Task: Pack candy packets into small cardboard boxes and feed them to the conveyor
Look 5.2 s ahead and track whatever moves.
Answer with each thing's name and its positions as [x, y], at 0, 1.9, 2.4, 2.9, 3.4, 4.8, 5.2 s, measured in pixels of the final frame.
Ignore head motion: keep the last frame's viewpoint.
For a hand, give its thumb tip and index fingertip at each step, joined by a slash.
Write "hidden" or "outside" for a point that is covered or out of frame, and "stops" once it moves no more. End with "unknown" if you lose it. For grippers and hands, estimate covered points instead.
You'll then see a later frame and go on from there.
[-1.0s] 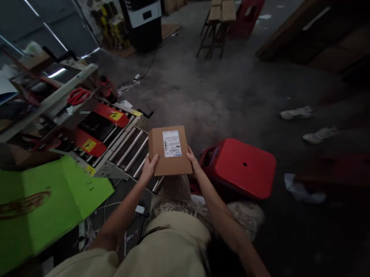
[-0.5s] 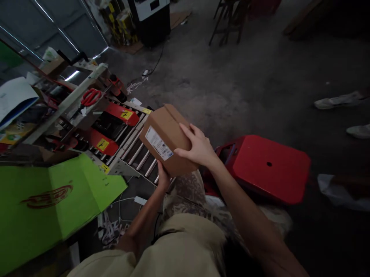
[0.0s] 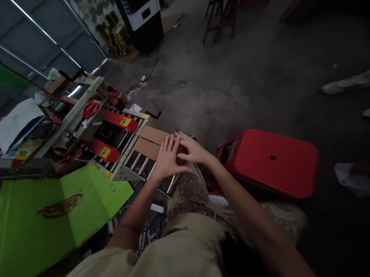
small cardboard box of candy: hidden hidden outside [329, 174] [319, 175] [288, 174] [193, 150]
left hand: [193, 167]/[180, 136] outside [333, 236]/outside [279, 135]/[276, 131] [330, 137]/[308, 143] [248, 173]/[270, 184] [181, 167]/[191, 162]

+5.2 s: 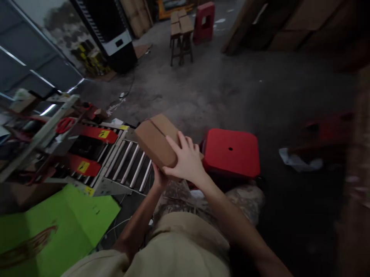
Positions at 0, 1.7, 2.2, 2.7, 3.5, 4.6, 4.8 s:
small cardboard box of candy: hidden hidden [316, 200] [245, 150] [257, 147] [253, 152] [251, 152]
left hand: [154, 161]/[165, 157] outside [244, 160]/[261, 176] [224, 154]/[222, 160] [233, 122]/[225, 114] [256, 127]/[245, 130] [258, 128]/[247, 130]

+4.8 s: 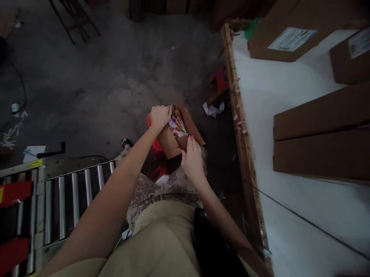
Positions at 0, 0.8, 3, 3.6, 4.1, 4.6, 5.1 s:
small cardboard box of candy: [324, 156] [324, 156] [324, 156] outside [266, 163] [175, 126] [172, 126]
pink candy packet: hidden hidden hidden hidden outside [198, 148] [177, 132]
left hand: [172, 108]/[168, 112] [168, 106]/[167, 109] [102, 188]/[85, 174] [237, 168]/[241, 184] [199, 151]/[214, 159] [159, 138]/[158, 132] [157, 141]/[154, 132]

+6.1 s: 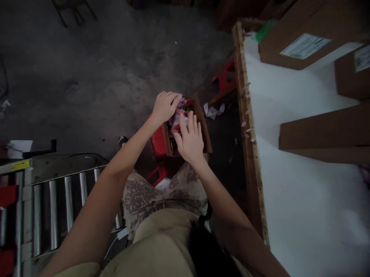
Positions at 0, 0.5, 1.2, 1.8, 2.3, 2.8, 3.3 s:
small cardboard box of candy: [186, 128] [187, 129] [186, 130] [185, 127] [181, 125] [181, 132] [168, 153]
left hand: [184, 97]/[184, 98] [185, 102]/[180, 110] [188, 107]/[181, 113] [195, 105]/[192, 102] [183, 99]/[179, 105] [158, 122]/[161, 124] [149, 157]/[162, 154]
right hand: [176, 136]/[180, 119] [170, 138]/[173, 121] [170, 132]/[166, 130] [214, 127]/[217, 116] [175, 136]/[194, 121] [173, 145]/[192, 123] [174, 169]/[188, 138]

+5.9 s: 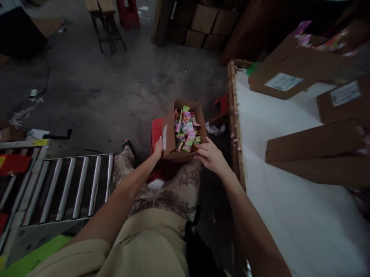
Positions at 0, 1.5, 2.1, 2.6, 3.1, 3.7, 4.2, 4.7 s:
small cardboard box of candy: [184, 131] [177, 132] [177, 132] [172, 133] [173, 135] [58, 191] [51, 193] hidden
left hand: [162, 132]/[167, 136] [183, 111]/[181, 113] [181, 112]/[179, 111] [177, 107]/[176, 108] [162, 143]/[166, 145] [57, 203]/[60, 192] [86, 184]/[68, 172] unknown
right hand: [192, 155]/[195, 157] [167, 136]/[164, 133] [179, 125]/[178, 125] [170, 125]/[185, 122] [176, 141]/[188, 124] [72, 206]/[52, 179] [125, 157]/[124, 144] [185, 172]/[182, 164]

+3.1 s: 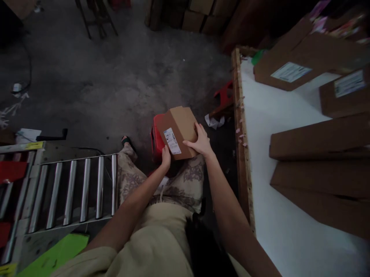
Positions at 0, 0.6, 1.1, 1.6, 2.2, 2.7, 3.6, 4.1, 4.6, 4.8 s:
small cardboard box of candy: [178, 133] [62, 198] [51, 201] hidden hidden hidden hidden hidden hidden hidden
small cardboard box of candy: [323, 192] [323, 192] [323, 192] [323, 192] outside [285, 176] [184, 135] [182, 139] stops
left hand: [167, 142]/[171, 143] [63, 211]/[64, 197] [91, 189]/[71, 177] unknown
right hand: [182, 141]/[195, 123] [78, 213]/[55, 186] [131, 160]/[129, 146] [194, 175]/[190, 166] [369, 204]/outside unknown

